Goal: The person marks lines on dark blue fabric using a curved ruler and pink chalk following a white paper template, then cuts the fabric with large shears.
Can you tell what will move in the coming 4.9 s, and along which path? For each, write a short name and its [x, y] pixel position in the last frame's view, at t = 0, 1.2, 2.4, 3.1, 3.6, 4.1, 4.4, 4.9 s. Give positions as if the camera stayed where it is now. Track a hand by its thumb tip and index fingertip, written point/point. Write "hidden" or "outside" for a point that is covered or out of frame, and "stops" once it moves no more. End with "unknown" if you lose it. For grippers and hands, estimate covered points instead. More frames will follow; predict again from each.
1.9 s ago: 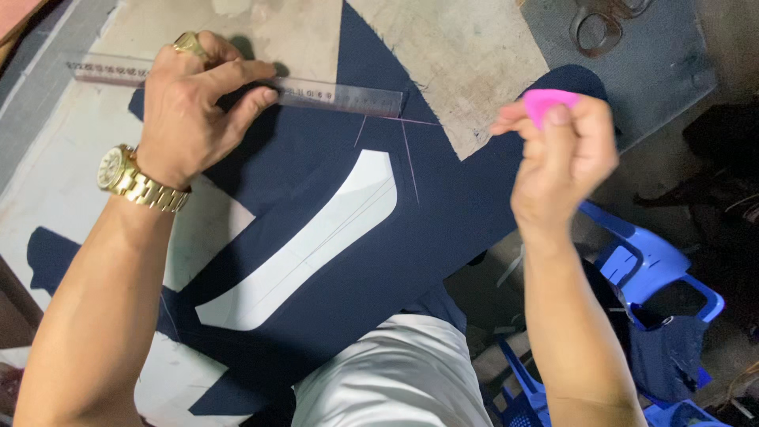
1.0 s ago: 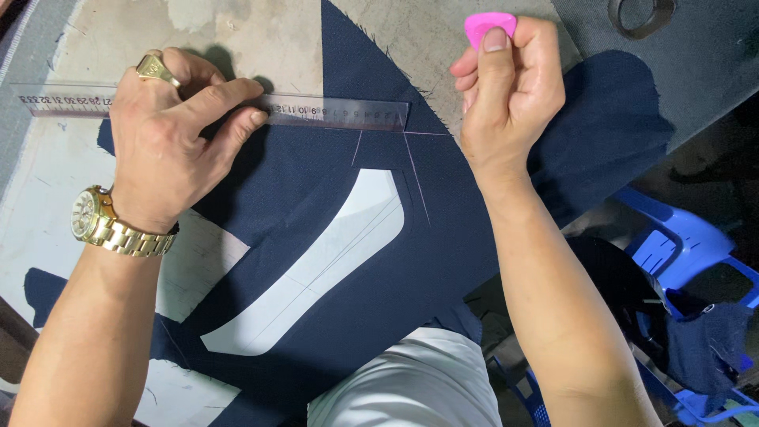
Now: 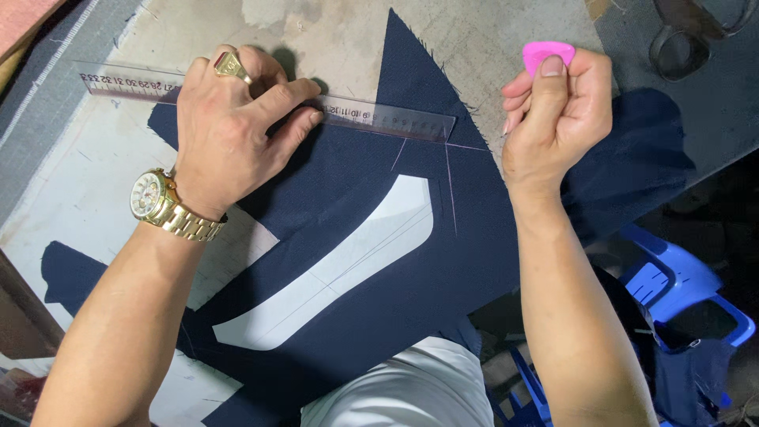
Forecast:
clear straight ruler: [263, 103] [257, 99] outside outside outside outside stops
pink tailor's chalk: [548, 56] [547, 47] [222, 253] [170, 318] [171, 321] [174, 319] [176, 315] [169, 324]
left hand: [318, 106]/[317, 84] [313, 100]/[313, 78] [186, 396]/[165, 395] [170, 405]/[155, 398] [172, 403]/[157, 397] stops
right hand: [556, 60]/[537, 62] [552, 52]/[533, 56] [228, 258]/[219, 253] [172, 323]/[172, 314] [171, 326]/[175, 318] [176, 325]/[180, 318] [179, 321]/[183, 314] [173, 330]/[173, 323]

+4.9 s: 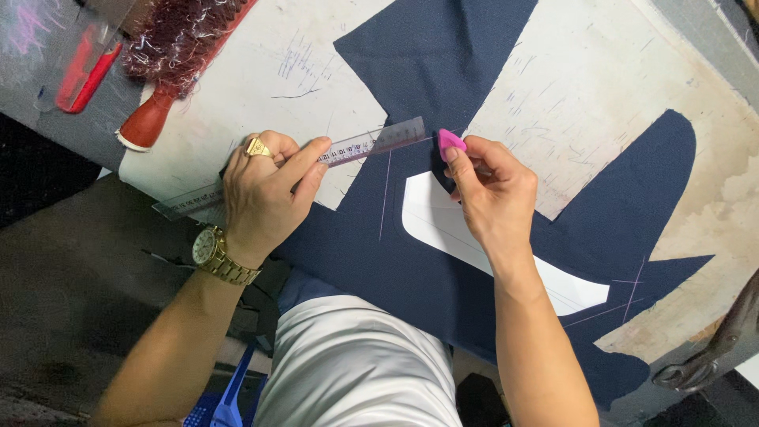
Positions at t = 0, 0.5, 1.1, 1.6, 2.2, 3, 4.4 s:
clear straight ruler: [292, 168] [291, 166] [246, 122] [230, 120] stops
pink tailor's chalk: [451, 144] [435, 133] [571, 262] [568, 322] [615, 417] [525, 309] [536, 293]
translucent curved ruler: hidden hidden outside outside [577, 346] [508, 290] [507, 259]
left hand: [319, 159]/[328, 142] [320, 156]/[328, 139] [312, 74]/[322, 54] outside [531, 229]/[498, 202] [429, 213]/[438, 197] [431, 198]/[437, 179]
right hand: [446, 150]/[450, 146] [438, 140]/[439, 136] [566, 266]/[561, 267] [559, 320]/[558, 315] [625, 426]/[589, 405] [523, 313]/[511, 308] [534, 292]/[523, 295]

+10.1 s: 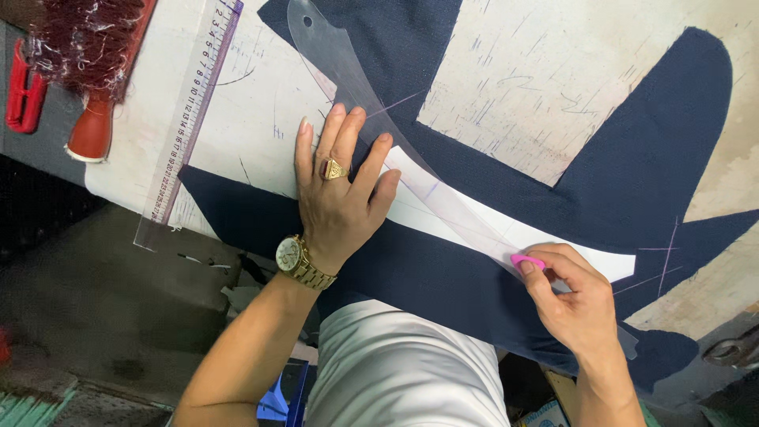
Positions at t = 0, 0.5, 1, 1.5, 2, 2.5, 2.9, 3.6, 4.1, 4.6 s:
pink tailor's chalk: [528, 261] [514, 215] [398, 106] [469, 189] [482, 223] [501, 276] outside hidden outside hidden
translucent curved ruler: [448, 204] [449, 206] [429, 196] [435, 200] [466, 222] [495, 285] outside outside outside outside
left hand: [393, 164]/[387, 138] [393, 160]/[387, 137] [395, 159]/[387, 133] [394, 161]/[387, 134] [291, 77]/[246, 33] [345, 133]/[344, 106] [334, 388]/[426, 205] outside outside [40, 48]/[31, 8]
right hand: [525, 262]/[517, 264] [510, 220]/[508, 215] [396, 113]/[398, 103] [467, 195]/[466, 191] [483, 222]/[481, 226] [498, 276]/[498, 278] outside unknown

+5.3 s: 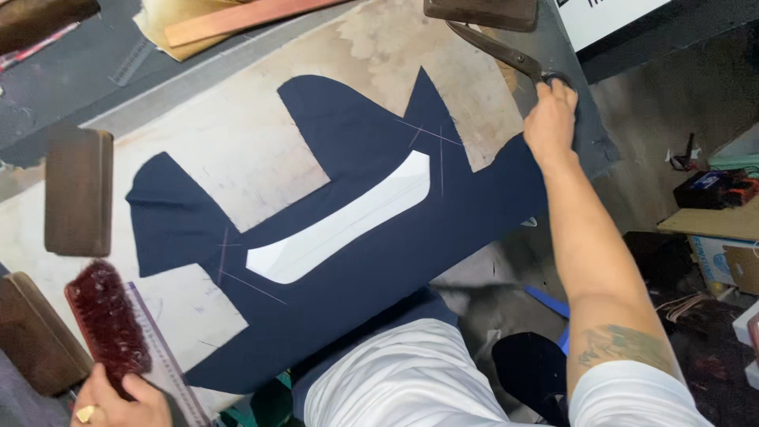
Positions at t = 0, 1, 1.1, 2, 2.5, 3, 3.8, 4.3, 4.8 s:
large metal shears: [522, 62] [559, 149] [553, 159] [569, 102] [510, 124] [504, 126] [505, 166] [500, 170] [495, 175]
dark blue fabric with white template: [346, 225] [346, 225] [346, 225] [348, 225] [362, 220] [363, 219] [354, 226] [347, 224] [345, 227]
red-handled brush: [110, 338] [141, 356] [141, 356] hidden hidden hidden hidden hidden hidden
left hand: [126, 372]/[102, 365] [343, 293]/[333, 281] [345, 292]/[335, 280] [473, 227]/[471, 224] [468, 217]/[467, 216] [470, 215]/[468, 213] [477, 204]/[470, 207] [456, 223]/[439, 226] [457, 222]/[440, 225]
right hand: [541, 104]/[534, 87] [556, 185]/[554, 180] [553, 196]/[550, 189] [608, 104]/[585, 111] [562, 110]/[526, 114] [555, 110]/[537, 100] [551, 161]/[522, 161] [553, 171]/[518, 162] [550, 177]/[517, 167]

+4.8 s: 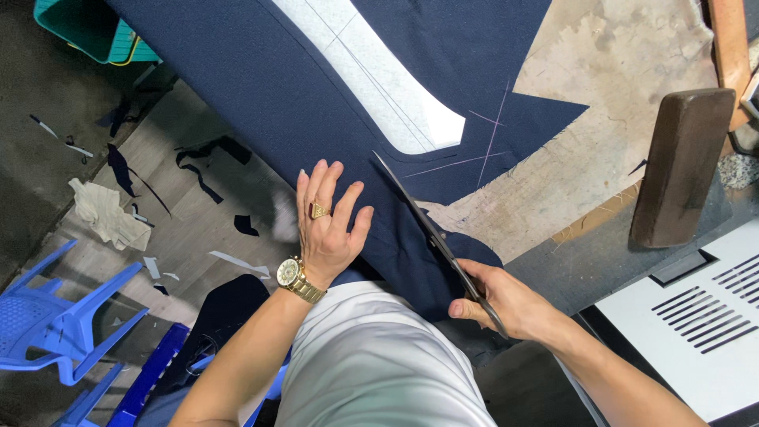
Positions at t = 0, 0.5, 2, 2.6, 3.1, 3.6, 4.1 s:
large metal shears: [439, 243] [442, 242] [402, 185] [386, 160] [370, 134] [351, 105] [323, 77]
left hand: [370, 206]/[361, 184] [370, 206]/[360, 183] [364, 204]/[358, 181] [339, 196]/[333, 175] [274, 124]/[248, 91] stops
right hand: [446, 308]/[450, 268] [449, 309]/[452, 282] [403, 246]/[413, 229] [390, 221]/[399, 211] [371, 196]/[387, 191] [351, 172]/[372, 166] [323, 143]/[349, 141]

